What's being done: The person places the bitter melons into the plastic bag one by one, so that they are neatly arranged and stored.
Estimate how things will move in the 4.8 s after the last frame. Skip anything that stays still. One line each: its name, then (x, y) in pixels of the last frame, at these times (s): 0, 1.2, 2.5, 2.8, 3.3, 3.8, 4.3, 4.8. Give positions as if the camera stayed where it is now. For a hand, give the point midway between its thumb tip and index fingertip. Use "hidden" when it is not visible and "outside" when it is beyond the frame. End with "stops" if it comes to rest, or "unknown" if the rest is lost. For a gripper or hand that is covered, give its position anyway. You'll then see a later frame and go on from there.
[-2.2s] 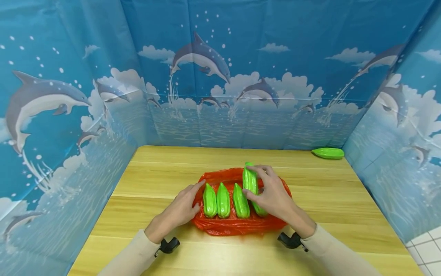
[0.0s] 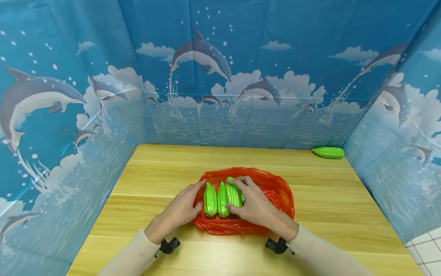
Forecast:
right hand: (233, 193) (240, 192) (263, 177) (274, 171) (290, 164) (305, 160) (319, 154) (329, 152)

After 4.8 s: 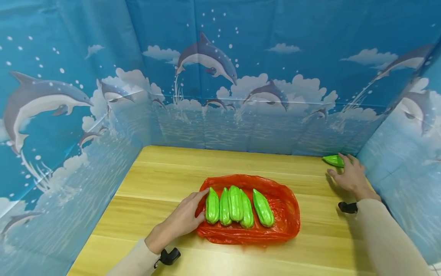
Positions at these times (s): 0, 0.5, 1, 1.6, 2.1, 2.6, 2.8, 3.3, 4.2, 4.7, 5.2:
green bitter melon: (338, 161) (335, 162) (332, 167) (327, 173) (325, 179) (323, 183) (320, 184) (311, 187) (304, 186) (302, 186) (301, 187)
right hand: (341, 160) (344, 164) (342, 167) (337, 172) (333, 176) (329, 179) (328, 180) (319, 182) (312, 182) stops

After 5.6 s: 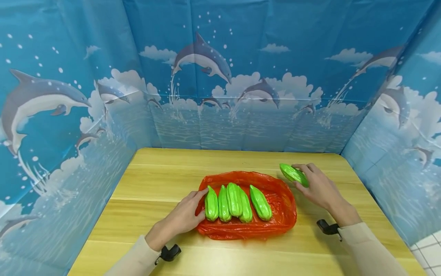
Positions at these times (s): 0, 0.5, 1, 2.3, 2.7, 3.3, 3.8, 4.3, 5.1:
green bitter melon: (294, 175) (292, 174) (291, 173) (278, 174) (274, 176) (268, 180) (262, 184) (259, 188) (254, 191)
right hand: (300, 175) (297, 174) (296, 172) (284, 174) (280, 176) (273, 181) (268, 184) (264, 186) (260, 189)

